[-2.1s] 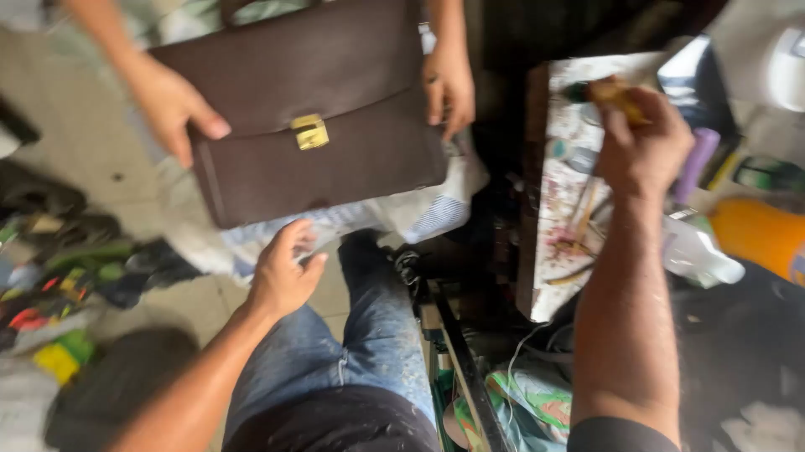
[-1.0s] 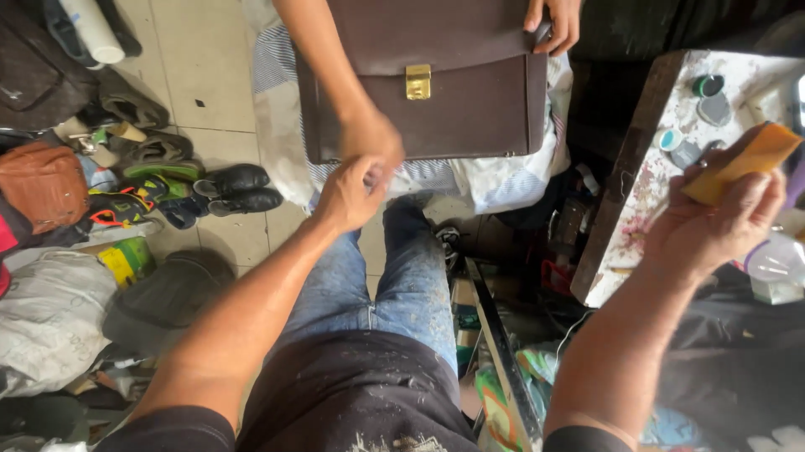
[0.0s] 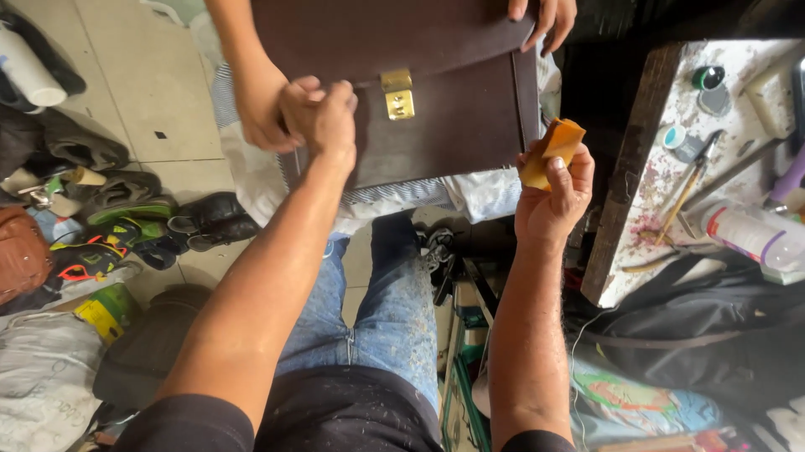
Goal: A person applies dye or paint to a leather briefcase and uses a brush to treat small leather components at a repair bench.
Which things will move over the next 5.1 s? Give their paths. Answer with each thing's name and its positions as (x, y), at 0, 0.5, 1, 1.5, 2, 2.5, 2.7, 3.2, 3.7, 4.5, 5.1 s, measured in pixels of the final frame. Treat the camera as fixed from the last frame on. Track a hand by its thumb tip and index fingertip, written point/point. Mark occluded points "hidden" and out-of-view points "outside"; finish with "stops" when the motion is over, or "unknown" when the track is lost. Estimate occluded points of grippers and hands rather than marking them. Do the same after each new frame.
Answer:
brown leather briefcase: (398, 85) (396, 88) (402, 94) (429, 138) (426, 138) stops
yellow-orange sponge: (552, 153) (534, 174) (558, 141) (572, 94) (558, 55) (551, 34) (556, 78) (553, 115) (555, 107) (742, 74) (638, 109)
left hand: (342, 85)/(315, 82) (341, 11)/outside (384, 82)/(370, 11) (414, 107)/(393, 45) (408, 114)/(398, 61) (396, 125)/(390, 70) (391, 150)/(385, 103) (336, 266)/(329, 239) (318, 279)/(310, 251) (308, 306)/(296, 279) (318, 302)/(306, 275)
right hand: (555, 160)/(564, 140) (534, 181)/(548, 166) (556, 154)/(570, 138) (578, 110)/(575, 91) (569, 65)/(566, 53) (564, 42)/(560, 28) (572, 76)/(560, 71) (560, 118)/(554, 116) (564, 106)/(564, 105) (740, 90)/(753, 69) (630, 130)/(648, 105)

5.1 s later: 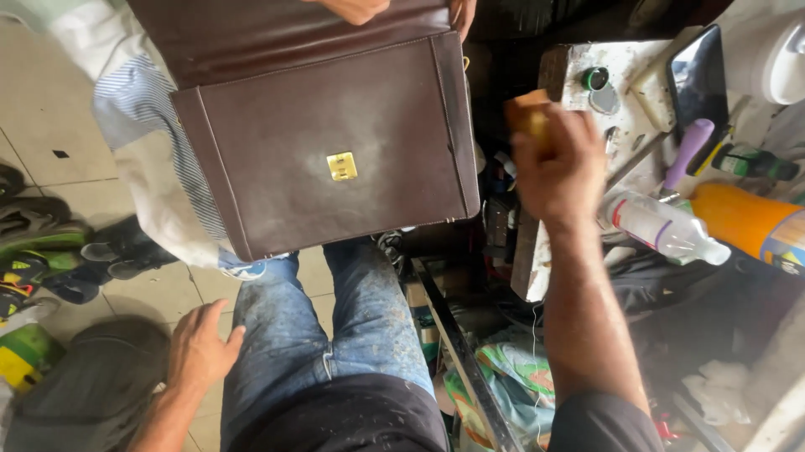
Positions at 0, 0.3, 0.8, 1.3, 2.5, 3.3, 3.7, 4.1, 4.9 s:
yellow-orange sponge: (530, 118) (467, 75) (464, 169) (437, 55) (438, 72) (460, 206) (429, 60) (603, 112) (569, 151)
left hand: (241, 329)/(225, 302) (239, 334)/(223, 307) (241, 339)/(224, 313) (231, 343)/(215, 318) (225, 353)/(209, 330) (216, 352)/(202, 329) (216, 357)/(200, 334) (221, 346)/(204, 324) (219, 349)/(202, 326)
right hand: (525, 140)/(538, 114) (467, 93)/(462, 64) (471, 177)/(460, 167) (454, 65)/(441, 50) (442, 74)/(446, 75) (468, 215)/(458, 197) (434, 67)/(428, 58) (606, 107)/(601, 117) (574, 163)/(574, 148)

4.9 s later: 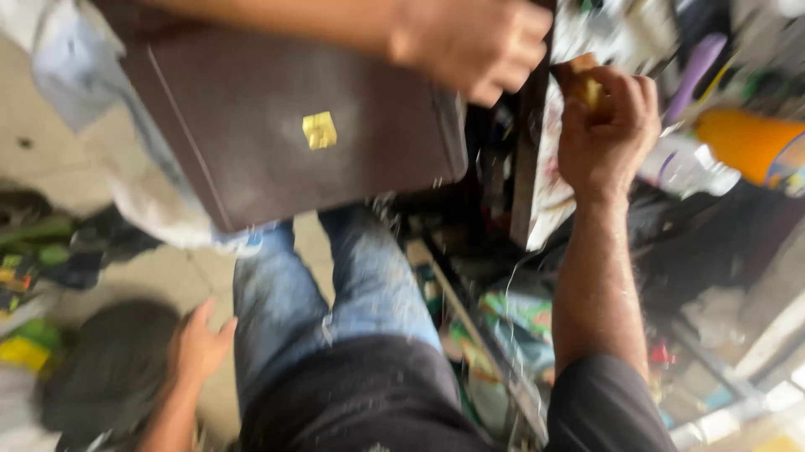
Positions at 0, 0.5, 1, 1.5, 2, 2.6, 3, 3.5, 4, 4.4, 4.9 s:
yellow-orange sponge: (580, 80) (518, 122) (466, 157) (463, 188) (453, 99) outside outside (447, 66) (462, 157) (456, 163) (457, 179)
left hand: (233, 322)/(212, 301) (218, 323)/(202, 304) (219, 331)/(203, 311) (211, 322)/(196, 303) (214, 324)/(197, 306) (238, 329)/(221, 315) (238, 331)/(218, 320) (229, 335)/(211, 321) (212, 339)/(196, 323) (199, 347)/(185, 330) (194, 344)/(179, 325)
right hand: (585, 93)/(585, 76) (472, 159)/(462, 151) (471, 174)/(454, 166) (471, 195)/(457, 185) (462, 146)/(454, 135) outside outside (451, 125)/(457, 121) (467, 166)/(467, 181) (466, 181)/(452, 169) (463, 186)/(451, 182)

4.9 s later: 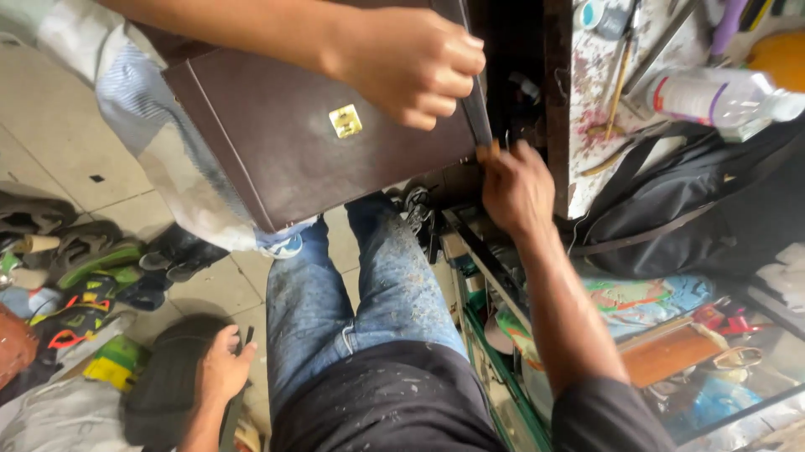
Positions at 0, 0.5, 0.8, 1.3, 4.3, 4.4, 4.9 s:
left hand: (252, 344)/(237, 329) (253, 352)/(236, 338) (259, 359)/(244, 342) (194, 394)/(176, 374) outside outside outside
right hand: (493, 159)/(481, 157) outside (482, 156)/(476, 157) (397, 198)/(443, 167) outside outside outside

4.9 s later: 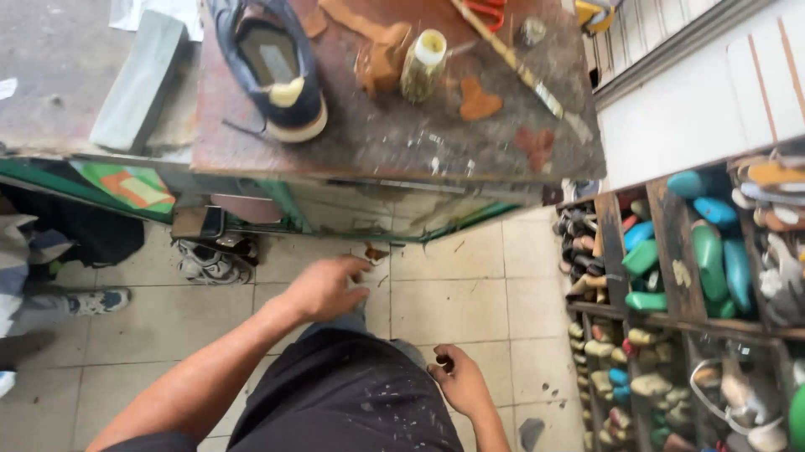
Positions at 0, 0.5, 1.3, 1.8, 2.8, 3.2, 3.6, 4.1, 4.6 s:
long wooden-handled brush: (509, 56) (509, 56) outside outside outside outside outside outside outside
small glue jar with white rim: (424, 65) (424, 65) (416, 53) (410, 52) stops
left hand: (365, 289)/(368, 265) (515, 252)/(510, 235) (445, 73)/(413, 20) (432, 67)/(394, 24) (432, 74)/(401, 39) (417, 96)/(403, 82) (512, 126)/(487, 106) stops
right hand: (430, 361)/(434, 347) (566, 182)/(570, 171) (580, 17)/outside outside outside outside (509, 63)/(516, 44) (490, 42)/(503, 26) (484, 55)/(497, 38)

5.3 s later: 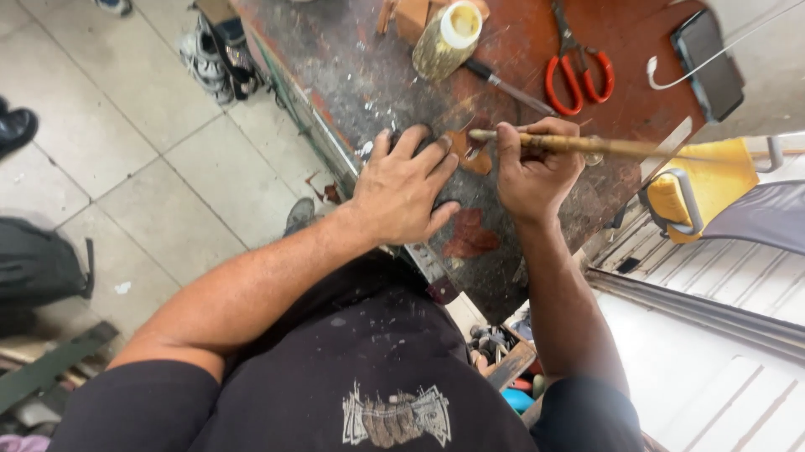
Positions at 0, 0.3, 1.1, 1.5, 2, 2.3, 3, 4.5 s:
long wooden-handled brush: (623, 149) (635, 205) (651, 89) (610, 71) (637, 161) (613, 151) (625, 79) (680, 126)
left hand: (451, 208)/(452, 161) (447, 197)/(450, 160) (447, 199)/(447, 163) (449, 198)/(446, 165) (442, 198)/(441, 165) (422, 178)/(426, 157) (418, 186)/(437, 159) (442, 202)/(436, 168)
right hand: (505, 122)/(531, 131) (493, 143)/(518, 151) (514, 145)/(531, 139) (492, 131)/(511, 121) (497, 126)/(523, 136) (471, 128)/(495, 132) (479, 137)/(496, 133) (527, 113)/(555, 117)

